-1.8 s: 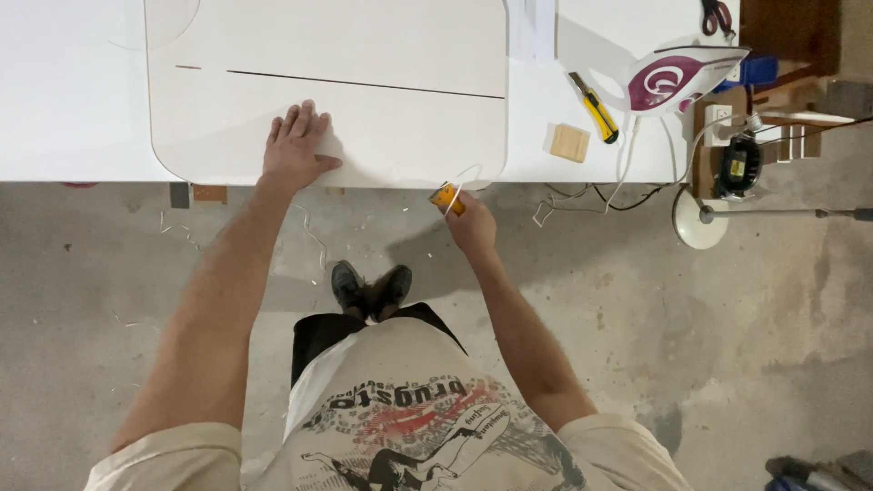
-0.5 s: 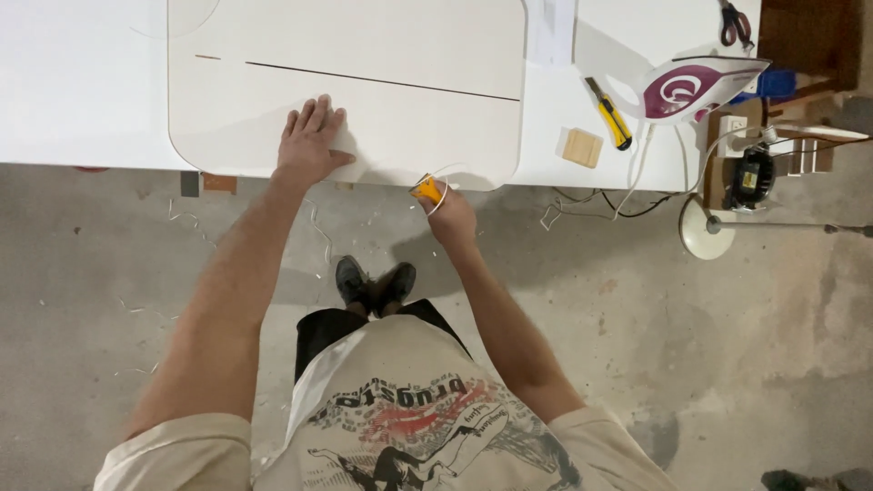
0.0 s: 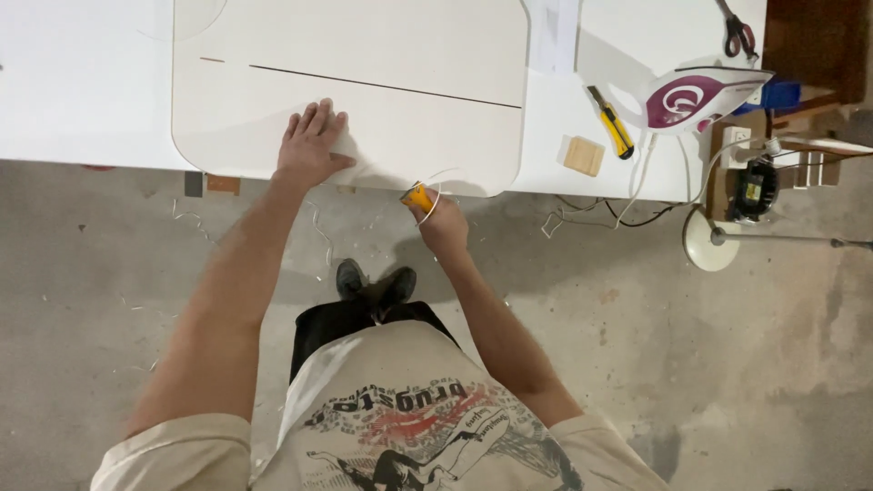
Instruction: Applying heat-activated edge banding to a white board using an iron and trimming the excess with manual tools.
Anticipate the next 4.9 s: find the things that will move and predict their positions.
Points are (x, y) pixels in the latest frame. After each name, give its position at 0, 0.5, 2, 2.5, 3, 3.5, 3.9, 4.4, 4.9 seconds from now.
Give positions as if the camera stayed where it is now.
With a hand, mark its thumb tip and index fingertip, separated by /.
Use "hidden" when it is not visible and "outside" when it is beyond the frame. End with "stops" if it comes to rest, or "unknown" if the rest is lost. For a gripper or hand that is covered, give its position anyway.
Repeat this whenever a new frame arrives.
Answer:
orange scraper: (419, 199) (401, 197) (350, 197) (337, 192) (319, 189) (295, 186) (286, 187) (262, 184) (238, 182)
left hand: (353, 161)/(344, 115) (341, 160)/(340, 119) (276, 148)/(274, 99) (278, 149)/(275, 98) (270, 146)/(268, 94) (259, 136)/(270, 97) (252, 134)/(266, 99) stops
right hand: (409, 208)/(423, 193) (390, 205)/(411, 191) (339, 204)/(361, 189) (326, 199)/(347, 184) (310, 195)/(330, 179) (284, 193)/(308, 179) (278, 198)/(299, 180) (258, 197)/(277, 176) (226, 188)/(251, 175)

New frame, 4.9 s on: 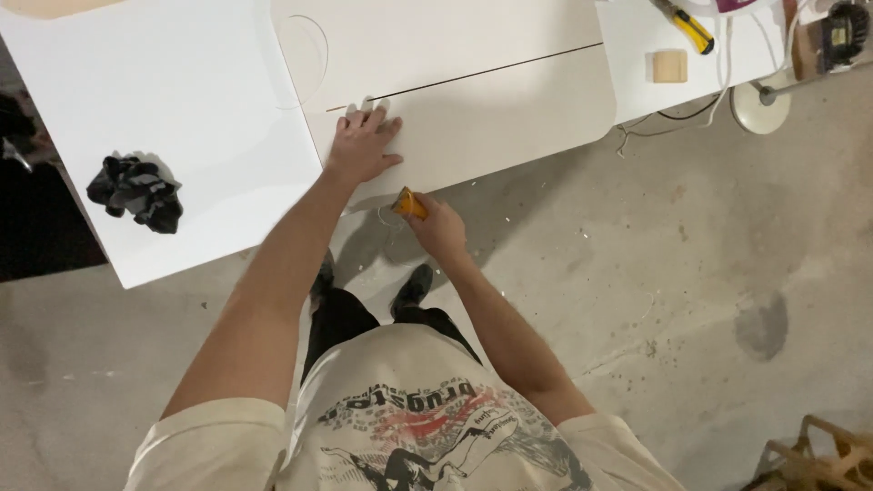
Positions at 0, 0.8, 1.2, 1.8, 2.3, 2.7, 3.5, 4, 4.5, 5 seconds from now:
orange scraper: (411, 206) (383, 211) (378, 209) (360, 213) (337, 201) (325, 194) (314, 163) (303, 166) (302, 148) (291, 136)
left hand: (400, 158)/(399, 122) (370, 163)/(384, 130) (370, 161)/(383, 128) (363, 157)/(383, 128) (349, 143)/(380, 123) (346, 128)/(378, 121) (348, 129)/(378, 122) outside outside outside
right hand: (406, 214)/(416, 196) (372, 217)/(391, 201) (368, 216)/(385, 201) (348, 217)/(369, 206) (323, 205)/(344, 201) (312, 192)/(339, 195) (302, 159)/(324, 168) (291, 167)/(318, 168) (290, 147)/(314, 153) (281, 136)/(296, 146)

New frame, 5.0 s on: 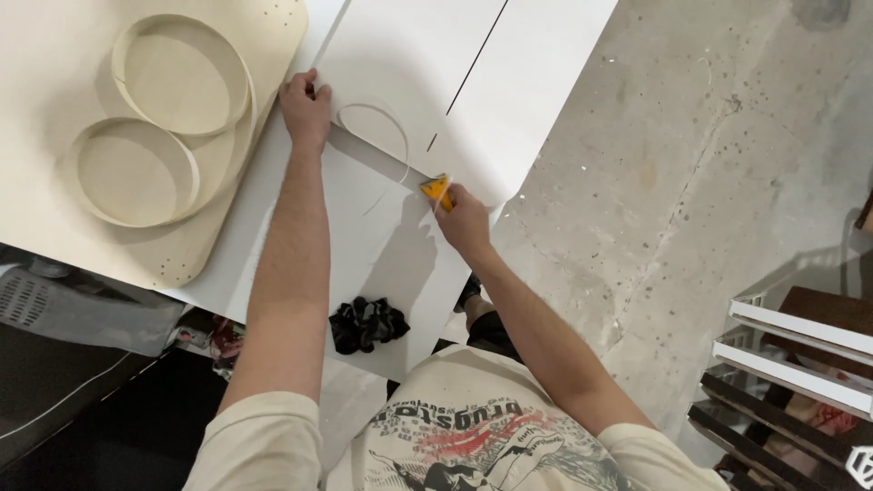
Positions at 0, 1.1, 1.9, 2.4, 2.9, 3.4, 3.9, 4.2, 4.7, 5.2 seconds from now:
orange scraper: (438, 192) (406, 170) (381, 157) (367, 151) (359, 144) (444, 200) (546, 265) (621, 283) (704, 241) (764, 117)
thin curled strip of edge banding: (386, 116) (386, 116) (386, 116) (386, 116) (386, 116) (435, 172) (519, 251) (526, 246) (602, 262) (557, 241)
left hand: (323, 87)/(314, 73) (323, 87)/(316, 72) (325, 87)/(317, 72) (325, 87)/(316, 72) (326, 85)/(317, 70) (311, 99)/(303, 86) (481, 255)/(500, 246) (550, 241)/(570, 264) (610, 260)/(641, 273) (603, 234)/(592, 233)
right hand: (435, 198)/(444, 196) (399, 175)/(414, 178) (375, 161)/(390, 163) (361, 154)/(375, 157) (349, 144)/(369, 152) (439, 174)/(434, 172) (546, 284)/(549, 251) (624, 302)/(624, 267) (714, 259)/(707, 226) (777, 134)/(768, 109)

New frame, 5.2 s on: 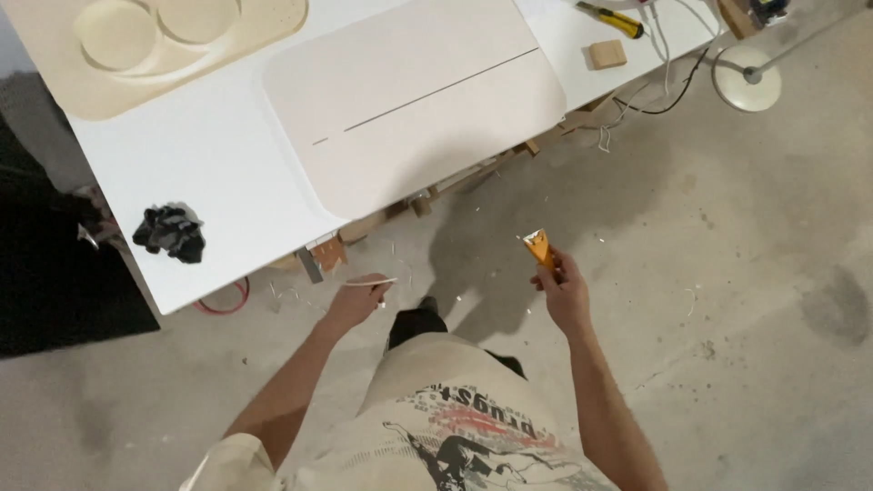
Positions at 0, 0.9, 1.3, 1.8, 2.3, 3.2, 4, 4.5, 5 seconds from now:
white board with rounded corners and a black line: (411, 100) (411, 100) (417, 101) (413, 101) (413, 102) (416, 101) (423, 92) (422, 91) (431, 85)
orange scraper: (540, 250) (642, 144) (586, 83) (583, 68) (537, 30) outside stops
left hand: (388, 283)/(389, 284) (485, 209)/(482, 213) (434, 177)/(437, 187) (425, 183)/(431, 191) (416, 185)/(429, 191) (473, 143)/(446, 167) (506, 126)/(471, 151) (506, 127)/(470, 149) (504, 135)/(471, 151)
right hand: (542, 268)/(550, 248) (628, 142)/(624, 149) (573, 88)/(572, 90) (571, 78)/(570, 83) (542, 35)/(536, 13) outside outside outside (551, 21)/(551, 35)

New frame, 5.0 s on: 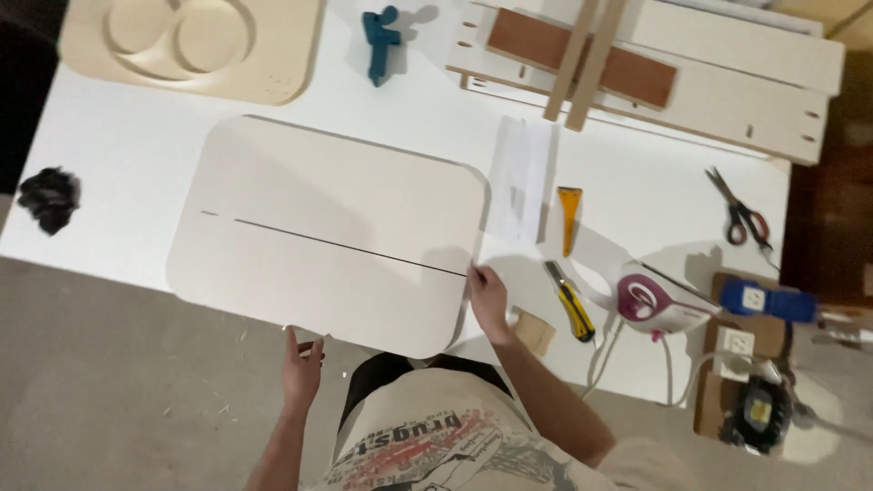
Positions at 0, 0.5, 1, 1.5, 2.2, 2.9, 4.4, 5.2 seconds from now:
white board with rounded corners and a black line: (327, 237) (323, 241) (321, 235) (314, 237) (311, 240) (265, 212) (271, 231) (272, 299)
left hand: (318, 344)/(288, 328) (183, 282)/(162, 276) (203, 222)/(188, 219) (200, 220)/(184, 227) (189, 212)/(181, 230) (91, 181)/(89, 197) (99, 264)/(64, 209) (312, 279)/(242, 271)
right hand: (471, 269)/(468, 278) (455, 302)/(475, 295) (444, 294)/(468, 292) (440, 286)/(461, 290) (453, 278)/(463, 290) (449, 265)/(474, 270) (468, 292)/(482, 281) (631, 312)/(643, 311)

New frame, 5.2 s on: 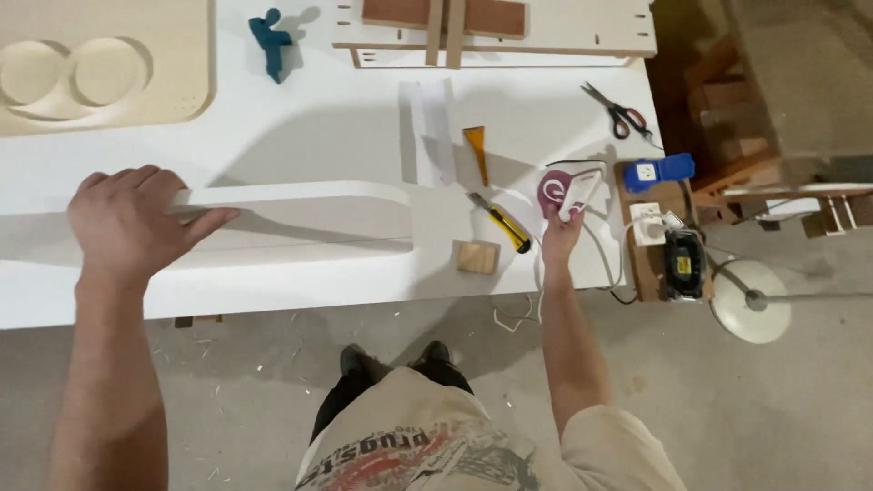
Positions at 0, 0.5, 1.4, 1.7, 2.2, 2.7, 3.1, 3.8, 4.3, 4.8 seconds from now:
white board with rounded corners and a black line: (205, 235) (201, 232) (150, 248) (149, 246) (139, 246) (132, 245) stops
purple and white iron: (567, 191) (536, 231) (477, 220) (470, 213) (436, 216) (404, 218) (419, 220) (364, 226) (412, 214) (454, 207)
right hand: (555, 204)/(565, 202) (581, 236)/(562, 237) (521, 216)/(509, 234) (515, 206)/(506, 223) (473, 211)/(483, 233) (410, 218)/(470, 208) (435, 218)/(479, 224) (382, 228)/(442, 234) (420, 222)/(471, 201) (477, 216)/(493, 230)

